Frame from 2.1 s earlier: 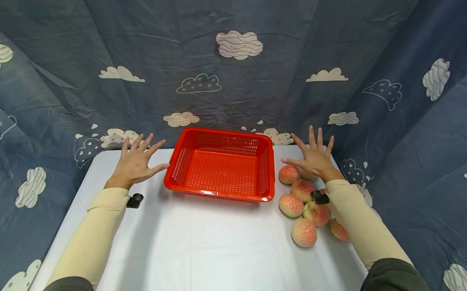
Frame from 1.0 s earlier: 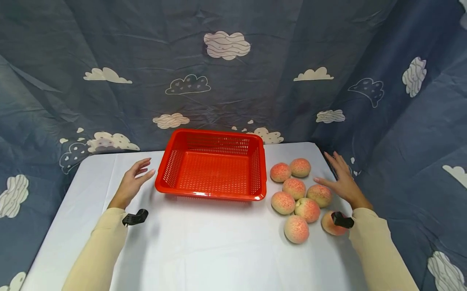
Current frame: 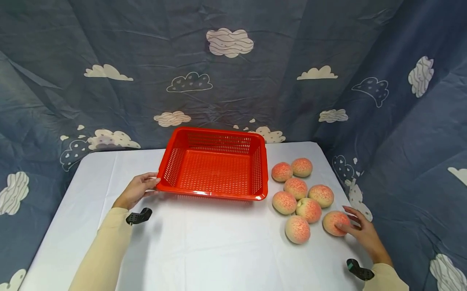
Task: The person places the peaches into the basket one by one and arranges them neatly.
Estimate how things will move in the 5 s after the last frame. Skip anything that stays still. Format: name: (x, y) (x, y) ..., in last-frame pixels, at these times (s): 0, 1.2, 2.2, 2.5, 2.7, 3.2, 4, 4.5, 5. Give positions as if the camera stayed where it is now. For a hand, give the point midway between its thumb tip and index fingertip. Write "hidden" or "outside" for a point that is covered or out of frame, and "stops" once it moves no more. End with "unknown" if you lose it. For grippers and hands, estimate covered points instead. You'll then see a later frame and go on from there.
pink and yellow peach: (336, 224) (338, 222) (332, 189) (321, 178) (311, 169) (277, 149) (227, 141) (203, 146) (193, 153)
right hand: (345, 213) (346, 217) (339, 184) (329, 173) (318, 164) (285, 146) (234, 139) (212, 144) (200, 150)

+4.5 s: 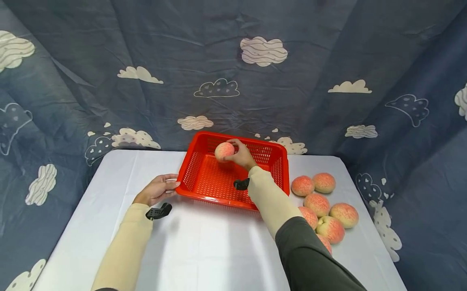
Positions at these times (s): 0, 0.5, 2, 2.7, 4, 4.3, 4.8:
pink and yellow peach: (225, 152) (213, 158) stops
right hand: (232, 150) (219, 155) (238, 150) (276, 160) (354, 196) (353, 203) (349, 207)

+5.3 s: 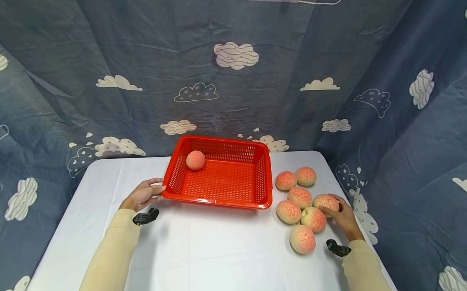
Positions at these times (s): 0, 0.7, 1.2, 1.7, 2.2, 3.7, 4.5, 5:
pink and yellow peach: (326, 205) (331, 196) (318, 184) (295, 171) (272, 159) (218, 159) (213, 160) (213, 161)
right hand: (330, 199) (335, 188) (324, 178) (300, 165) (277, 155) (225, 155) (219, 157) (223, 154)

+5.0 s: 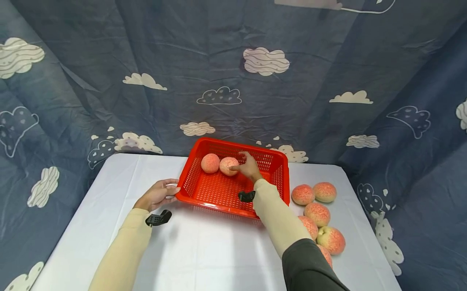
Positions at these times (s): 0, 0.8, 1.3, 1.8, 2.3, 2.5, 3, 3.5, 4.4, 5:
pink and yellow peach: (331, 240) (331, 240) (331, 240) (331, 240) (331, 240) (331, 240) (336, 243) (340, 242) (339, 223) (317, 198)
right hand: (240, 160) (254, 168) (275, 177) (313, 191) (336, 216) (335, 222) (334, 233) (339, 230) (339, 211) (318, 190)

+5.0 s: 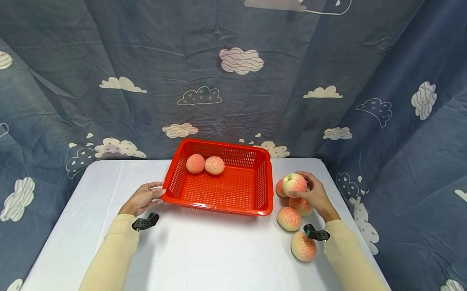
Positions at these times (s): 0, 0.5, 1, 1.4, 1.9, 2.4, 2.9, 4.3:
pink and yellow peach: (294, 185) (275, 173) (265, 164) (250, 160) (243, 160) (236, 166) stops
right hand: (299, 181) (281, 169) (270, 160) (256, 157) (248, 157) (241, 163) (240, 165) (252, 165)

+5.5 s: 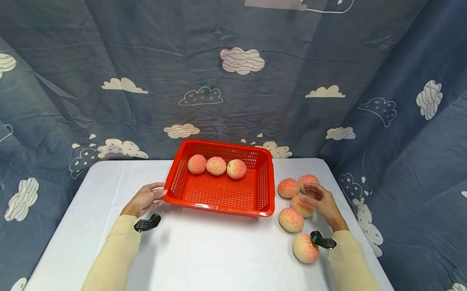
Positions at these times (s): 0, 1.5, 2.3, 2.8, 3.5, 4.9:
pink and yellow peach: (302, 205) (307, 202) (298, 186) (279, 175) (247, 164) (195, 180)
right hand: (308, 190) (313, 197) (303, 180) (285, 170) (252, 160) (201, 176)

